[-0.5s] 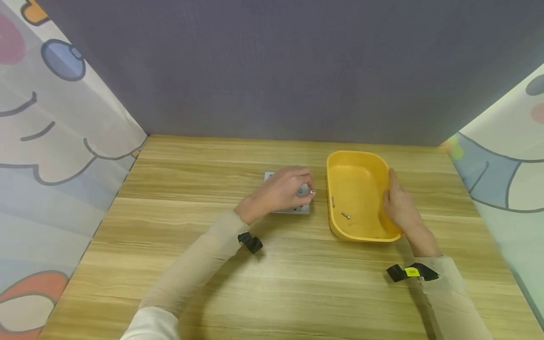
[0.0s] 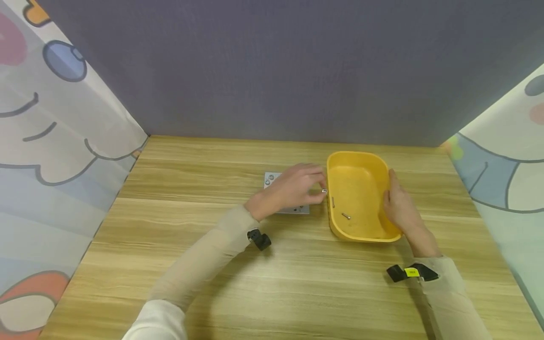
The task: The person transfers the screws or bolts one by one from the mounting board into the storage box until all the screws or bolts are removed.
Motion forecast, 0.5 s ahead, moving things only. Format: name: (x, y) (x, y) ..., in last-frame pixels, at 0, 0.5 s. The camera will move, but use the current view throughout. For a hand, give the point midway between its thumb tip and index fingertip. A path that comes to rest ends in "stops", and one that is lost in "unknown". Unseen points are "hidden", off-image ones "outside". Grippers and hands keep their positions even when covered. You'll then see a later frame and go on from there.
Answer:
small silver screw: (324, 192) (338, 189)
left hand: (326, 193) (339, 190)

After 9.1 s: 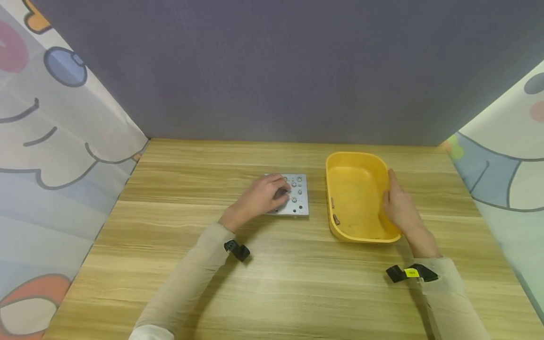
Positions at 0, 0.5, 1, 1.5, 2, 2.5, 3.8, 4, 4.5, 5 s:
small silver screw: hidden hidden hidden hidden (286, 191) (286, 190) (287, 185) (287, 184) (295, 181) (304, 177)
left hand: (289, 195) (286, 194) (285, 194) (286, 193) (286, 192) (286, 190) (285, 187) (285, 186) (294, 181) (303, 178)

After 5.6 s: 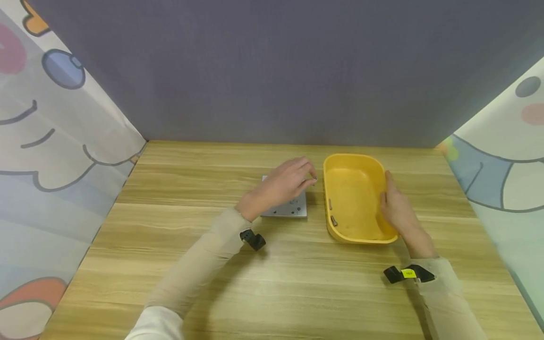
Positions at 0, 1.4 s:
small silver screw: (316, 179) (346, 192)
left hand: (316, 180) (349, 192)

